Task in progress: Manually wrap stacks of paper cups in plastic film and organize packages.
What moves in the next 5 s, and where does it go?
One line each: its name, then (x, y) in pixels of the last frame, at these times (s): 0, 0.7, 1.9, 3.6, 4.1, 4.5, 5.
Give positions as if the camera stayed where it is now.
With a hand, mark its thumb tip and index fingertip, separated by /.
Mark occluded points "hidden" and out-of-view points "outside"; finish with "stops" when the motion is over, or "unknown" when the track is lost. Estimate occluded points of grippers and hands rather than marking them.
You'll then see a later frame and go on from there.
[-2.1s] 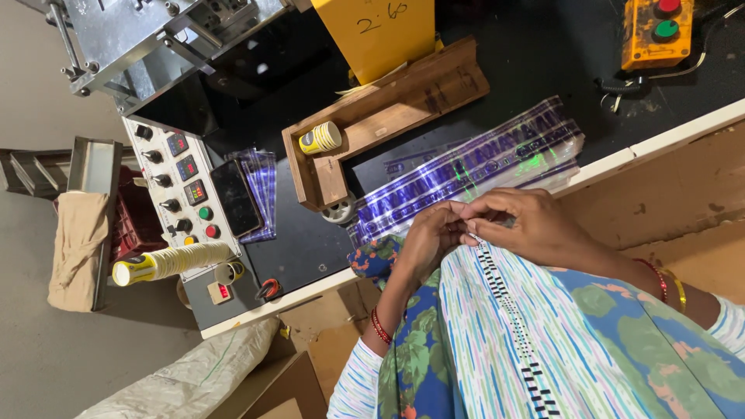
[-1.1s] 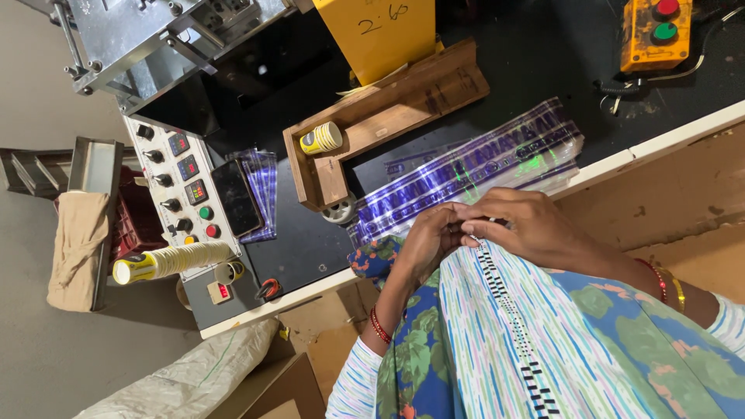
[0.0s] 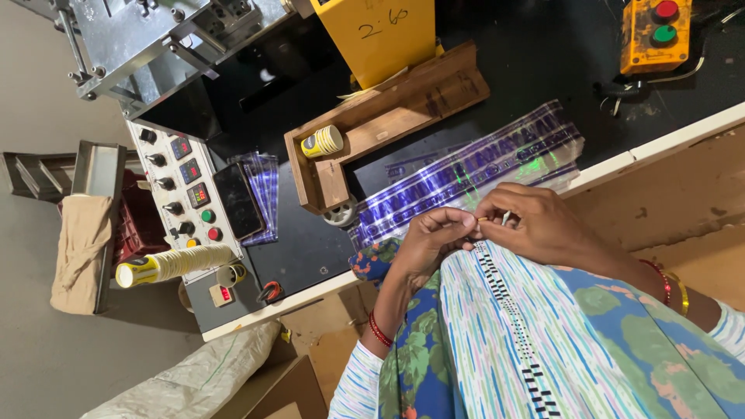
long stack of yellow paper cups: hidden hidden hidden outside outside (453, 116) (346, 157)
left hand: (467, 222)/(473, 220) (450, 210)/(464, 214) (396, 227)/(408, 230) unknown
right hand: (481, 226)/(480, 214) (479, 217)/(462, 209) outside outside outside (442, 127)/(441, 117) (448, 123)/(456, 92)

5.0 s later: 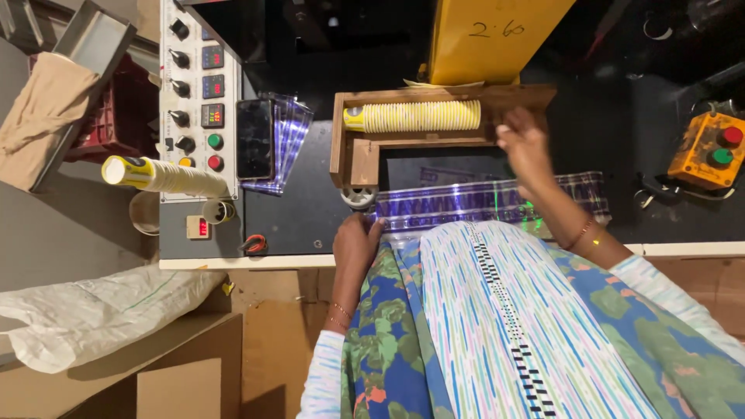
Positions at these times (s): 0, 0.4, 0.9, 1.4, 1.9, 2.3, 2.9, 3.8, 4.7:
clear purple-printed plastic sleeve: (489, 203) (489, 203) (480, 192) (450, 196) (400, 198) (344, 186) (497, 239) (490, 205) (490, 198)
left hand: (383, 219)/(369, 224) (383, 215)/(371, 225) (397, 204)/(395, 195) (346, 203)/(342, 198) (277, 212)/(280, 210) (271, 252)/(268, 248) (485, 245)/(488, 236) (499, 225)/(475, 229) (494, 212)/(501, 195)
right hand: (499, 131)/(515, 109) (487, 156)/(488, 137) (487, 181)/(483, 170) (573, 177)/(575, 159) (518, 197)/(519, 173) (510, 191)/(512, 170) (526, 229)/(515, 213) (512, 203)/(519, 200) (506, 209)/(511, 210)

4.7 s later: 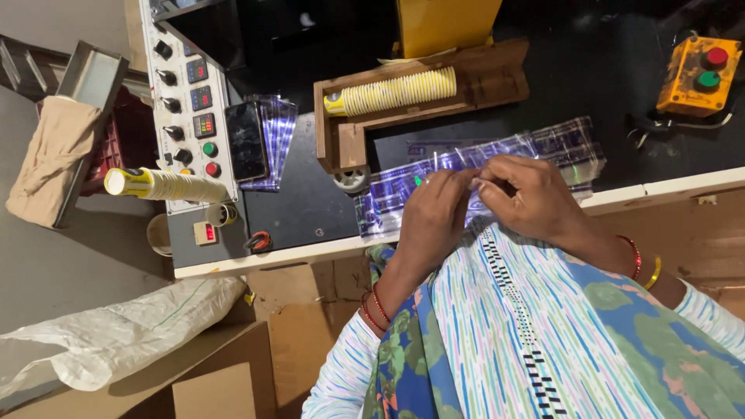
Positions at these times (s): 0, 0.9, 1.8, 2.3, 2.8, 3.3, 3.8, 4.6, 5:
long stack of yellow paper cups: (392, 91) (392, 91) (392, 91) (392, 91) (392, 91) (407, 81) (404, 83) (406, 87) (421, 122)
short stack of yellow paper cups: hidden hidden hidden outside (476, 75) hidden hidden hidden hidden
clear purple-printed plastic sleeve: (471, 175) (430, 173) (416, 179) (405, 166) (429, 163) (418, 165) (419, 166) (374, 145) (382, 148)
left hand: (470, 188)/(473, 171) (408, 151)/(408, 142) (373, 187)/(369, 179) (343, 164)/(341, 166) (381, 166)/(378, 169) (381, 164)/(378, 169) (381, 165)/(377, 168) (343, 119)/(340, 120) (345, 124)/(358, 114)
right hand: (483, 183)/(489, 183) (445, 205)/(458, 205) unknown

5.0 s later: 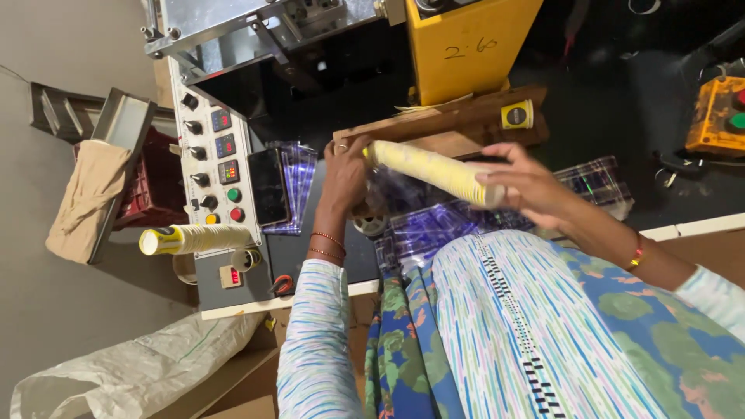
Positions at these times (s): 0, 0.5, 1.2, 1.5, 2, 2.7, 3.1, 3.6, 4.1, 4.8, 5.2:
long stack of yellow paper cups: (433, 172) (487, 226) (519, 252) (522, 245) (545, 259) (492, 235) (444, 295) (512, 305) (483, 274) (461, 230) (464, 292)
clear purple-printed plastic sleeve: (396, 192) (413, 197) (448, 95) (437, 99) (484, 102) (479, 207) (440, 273) (539, 254) (521, 217) (455, 204) (471, 232)
left hand: (359, 172)/(371, 162) (420, 146)/(421, 134) (434, 87)/(430, 61) (430, 78)/(433, 57) (525, 170)/(531, 151) (536, 350)/(544, 337) (593, 313)/(600, 303) (534, 286)/(524, 200) (501, 238)/(495, 215) (451, 212)/(451, 198) (454, 238)/(458, 208)
right hand: (482, 179)/(482, 152) (466, 183)/(432, 94) (481, 188)/(464, 109) (486, 186)/(461, 107) (522, 105)/(526, 87) (587, 321)/(574, 306) (500, 269)/(482, 239) (526, 259)/(516, 251) (626, 182)/(612, 169) (479, 214)/(487, 208) (509, 185)/(503, 194)

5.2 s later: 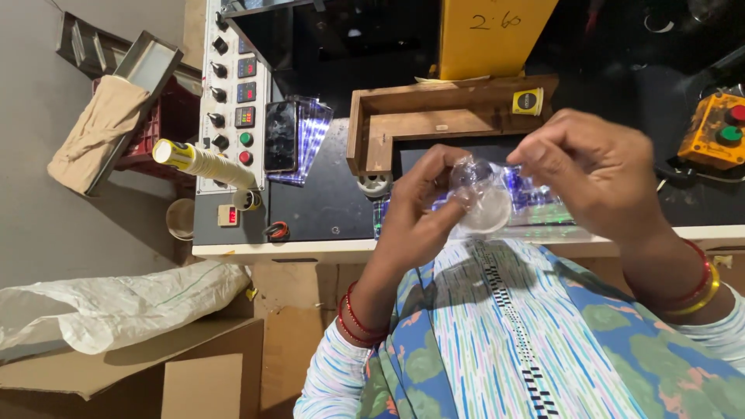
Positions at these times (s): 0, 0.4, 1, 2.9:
long stack of yellow paper cups: (483, 207) (475, 222) (475, 184) hidden
clear purple-printed plastic sleeve: (483, 192) (474, 207) (479, 180) hidden
left hand: (464, 198)/(474, 167) (473, 209)/(475, 215) (440, 255)/(410, 211) (371, 275)/(369, 277)
right hand: (531, 147)/(522, 158) (491, 185)/(490, 168) (539, 60)/(548, 63) unknown

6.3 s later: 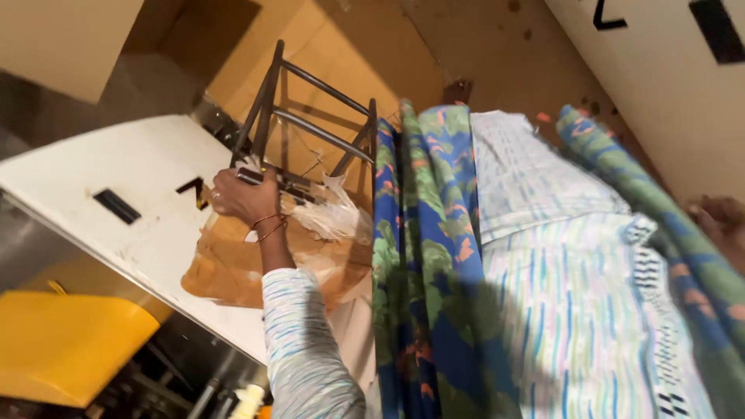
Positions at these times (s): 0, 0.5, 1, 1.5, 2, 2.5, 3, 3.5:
metal stool with cardboard-covered seat: (285, 239) (305, 229) (345, 220) (346, 217) (350, 176) (383, 174) (438, 219) (400, 370)
left hand: (268, 171)/(236, 172) (310, 158)/(304, 157) (292, 257)/(293, 257) (286, 260)/(306, 255) (279, 171)/(296, 178) (332, 130)/(324, 147) (431, 179)/(420, 139) (427, 312)/(408, 286)

